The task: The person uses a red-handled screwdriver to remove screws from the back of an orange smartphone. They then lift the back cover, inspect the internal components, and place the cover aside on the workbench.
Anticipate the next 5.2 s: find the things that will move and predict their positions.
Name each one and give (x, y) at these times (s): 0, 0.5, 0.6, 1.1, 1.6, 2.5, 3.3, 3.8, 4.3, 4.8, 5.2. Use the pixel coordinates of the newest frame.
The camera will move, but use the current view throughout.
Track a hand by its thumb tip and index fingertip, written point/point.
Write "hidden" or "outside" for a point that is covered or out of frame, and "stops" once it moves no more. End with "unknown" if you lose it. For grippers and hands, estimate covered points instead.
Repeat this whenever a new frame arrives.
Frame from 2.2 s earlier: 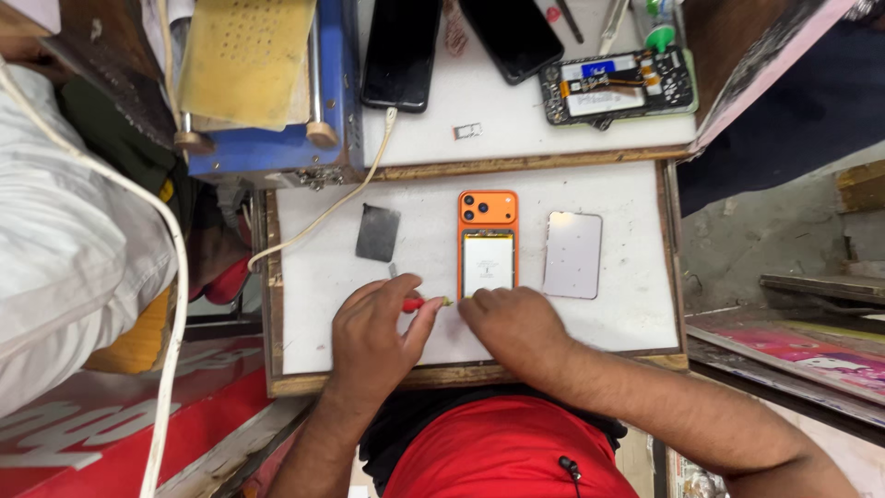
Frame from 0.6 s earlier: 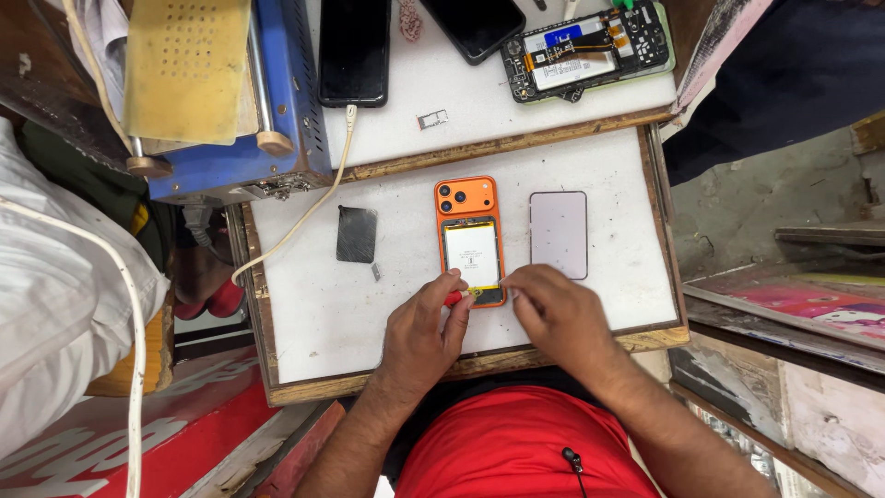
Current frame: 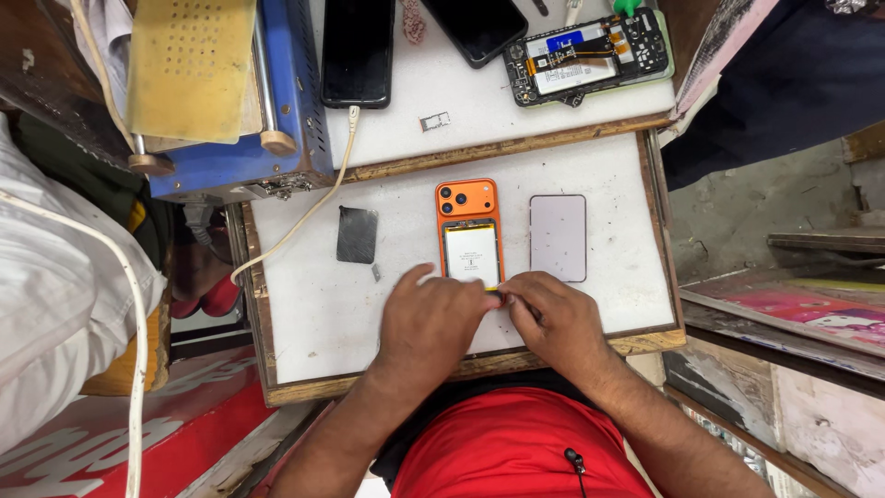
red-handled screwdriver: hidden hidden hidden hidden hidden (405, 311) (423, 298) (430, 297) (399, 300) (447, 298) (482, 295)
left hand: (497, 301)/(480, 291) (477, 308)/(500, 287) (492, 291)/(472, 273) (496, 284)/(473, 264) (490, 290)/(473, 276) (428, 309)/(401, 292) (447, 302)/(421, 280) (453, 299)/(427, 274) (421, 299)/(390, 280) (464, 304)/(444, 274) (484, 304)/(482, 281)
right hand: (515, 299)/(507, 285) (509, 298)/(509, 275) (510, 299)/(507, 278) (517, 307)/(501, 298) (506, 304)/(497, 286) (485, 309)/(481, 300) (498, 286)/(497, 273) (483, 306)/(481, 289) (488, 299)/(483, 287) (550, 245)/(556, 239) (524, 295)/(514, 281)

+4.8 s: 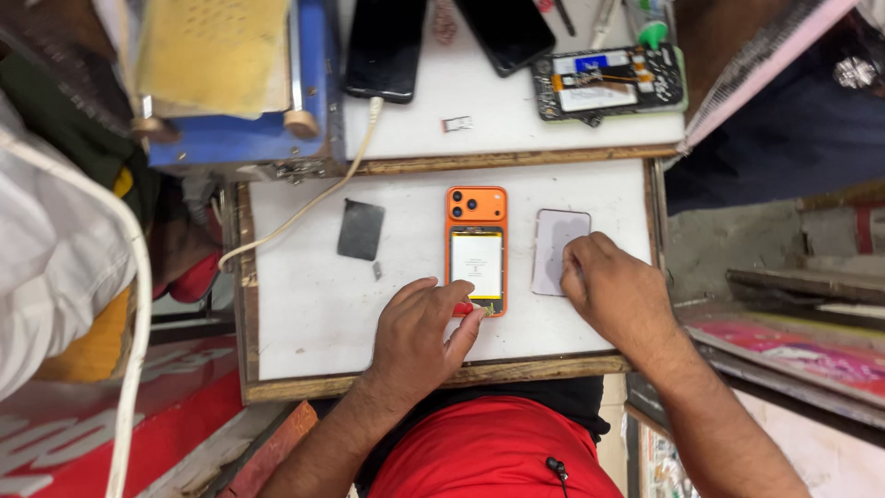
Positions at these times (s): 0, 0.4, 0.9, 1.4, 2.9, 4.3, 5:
red-handled screwdriver: (465, 308) (500, 309) hidden hidden (483, 304) (482, 271) hidden
left hand: (479, 316)/(466, 284) (500, 318)/(503, 295) (523, 317)/(530, 303) (512, 318)/(535, 303) (510, 308)/(489, 283) (503, 274)/(485, 246) (519, 275)/(526, 257)
right hand: (567, 265)/(573, 259) (536, 312)/(527, 296) (525, 320)/(522, 296) (518, 323)/(521, 311) (507, 327)/(511, 309) (514, 329)/(517, 319) (530, 330)/(526, 319)

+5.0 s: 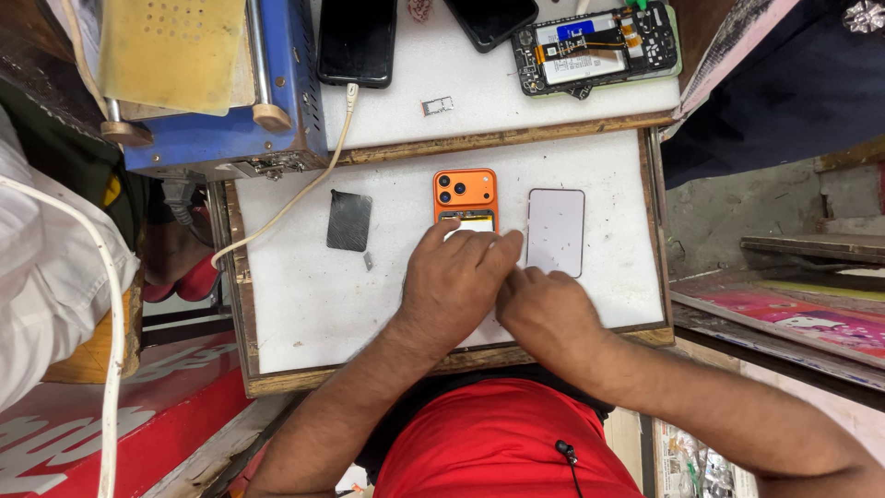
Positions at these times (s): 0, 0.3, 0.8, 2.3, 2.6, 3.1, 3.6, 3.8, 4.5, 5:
red-handled screwdriver: hidden hidden hidden hidden hidden (464, 245) (423, 244) (426, 247) (480, 267) hidden
left hand: (507, 252)/(512, 233) (517, 254)/(513, 245) (500, 259)/(529, 236) (504, 254)/(496, 226) (486, 271)/(509, 244) (491, 250)/(466, 221) (451, 247)/(422, 223) (455, 250)/(424, 223) (501, 273)/(488, 245) (506, 293)/(530, 284)
right hand: (526, 307)/(522, 297) (563, 258)/(567, 248) (530, 272)/(531, 251) (509, 262)/(508, 237) (504, 260)/(507, 241) (501, 264)/(509, 256) (508, 256)/(507, 248) (510, 251)/(506, 241) (538, 295)/(527, 283) (525, 300)/(529, 292)

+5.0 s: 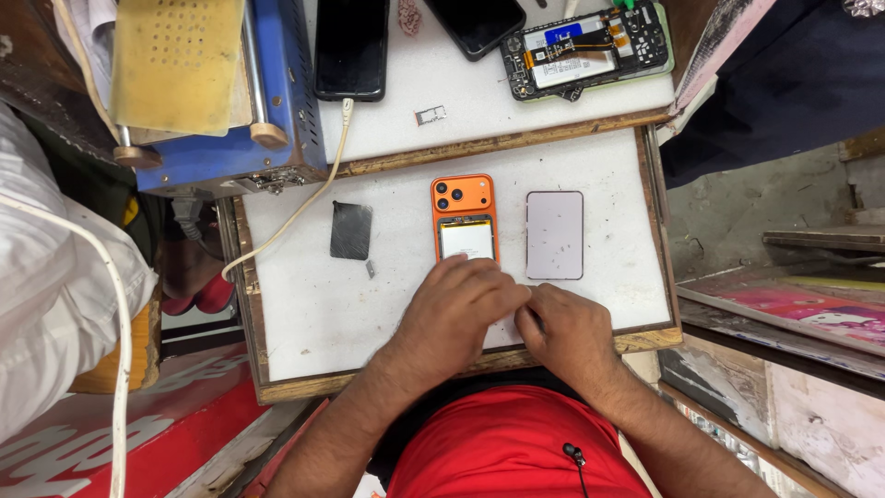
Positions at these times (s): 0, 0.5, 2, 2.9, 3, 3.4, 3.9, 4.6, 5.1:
red-handled screwdriver: hidden hidden hidden (460, 285) (457, 288) (457, 239) (462, 233) hidden hidden
left hand: (498, 301)/(519, 291) (485, 290)/(505, 259) (501, 284)/(484, 265) (488, 286)/(463, 263) (488, 291)/(460, 266) (479, 244)/(456, 211) (483, 238)/(462, 207) (494, 255)/(511, 229) (489, 241)/(512, 204)
right hand: (522, 307)/(526, 299) (511, 317)/(508, 303) (510, 302)/(509, 282) (496, 296)/(499, 279) (499, 295)/(501, 285) (540, 276)/(538, 250) (495, 317)/(485, 300) (500, 317)/(490, 301) (500, 305)/(500, 270)

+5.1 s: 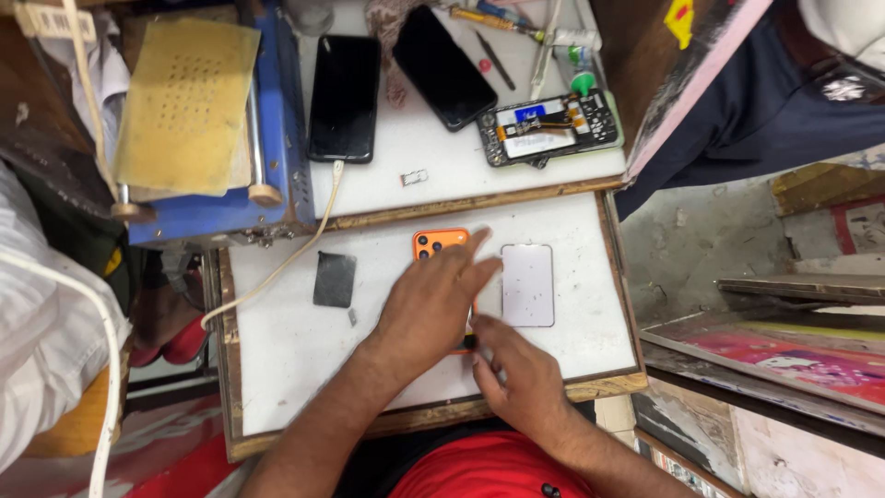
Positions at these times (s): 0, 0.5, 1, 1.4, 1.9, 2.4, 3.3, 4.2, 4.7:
red-handled screwdriver: hidden hidden hidden hidden hidden (382, 296) (280, 360) stops
orange smartphone: (444, 281) (444, 281) (444, 281) (444, 281) (444, 281) (444, 281) (444, 281) (444, 281) (441, 307)
left hand: (469, 298)/(489, 264) (487, 278)/(476, 256) (484, 274)/(464, 263) (466, 286)/(486, 262) (462, 294)/(481, 267) (406, 284)/(375, 248) (418, 346)/(392, 313) (460, 364)/(428, 323) (482, 353)/(457, 315)
right hand: (479, 359)/(479, 324) (479, 360)/(469, 334) (479, 350)/(474, 337) (482, 343)/(473, 329) (492, 311)/(488, 296) (476, 298)/(476, 290) (485, 298)/(479, 289) (524, 299)/(526, 288) (515, 316)/(498, 298)

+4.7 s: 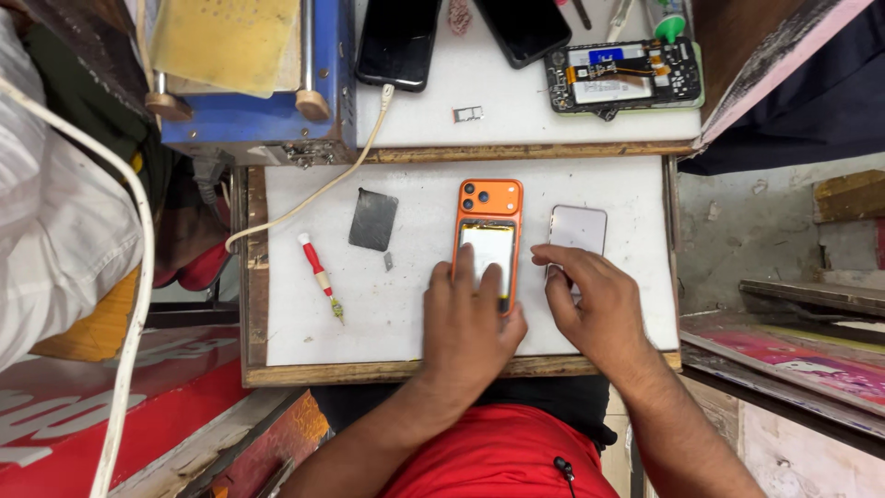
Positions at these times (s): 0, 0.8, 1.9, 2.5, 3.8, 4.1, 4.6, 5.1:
orange smartphone: (487, 248) (456, 290) (478, 274) (484, 277) (493, 265) (513, 276) (519, 275) (520, 279)
left hand: (513, 306)/(494, 263) (445, 271)/(444, 259) (482, 244)/(462, 245) (488, 257)/(466, 252) (492, 246)/(480, 241) (501, 274)/(500, 249) (503, 279)/(505, 248) (489, 292)/(500, 250)
right hand: (555, 271)/(540, 249) (495, 284)/(488, 264) (519, 259)/(504, 248) (527, 266)/(514, 246) (535, 255)/(511, 242) (546, 221)/(533, 242) (561, 217)/(547, 242) (558, 230)/(543, 251)

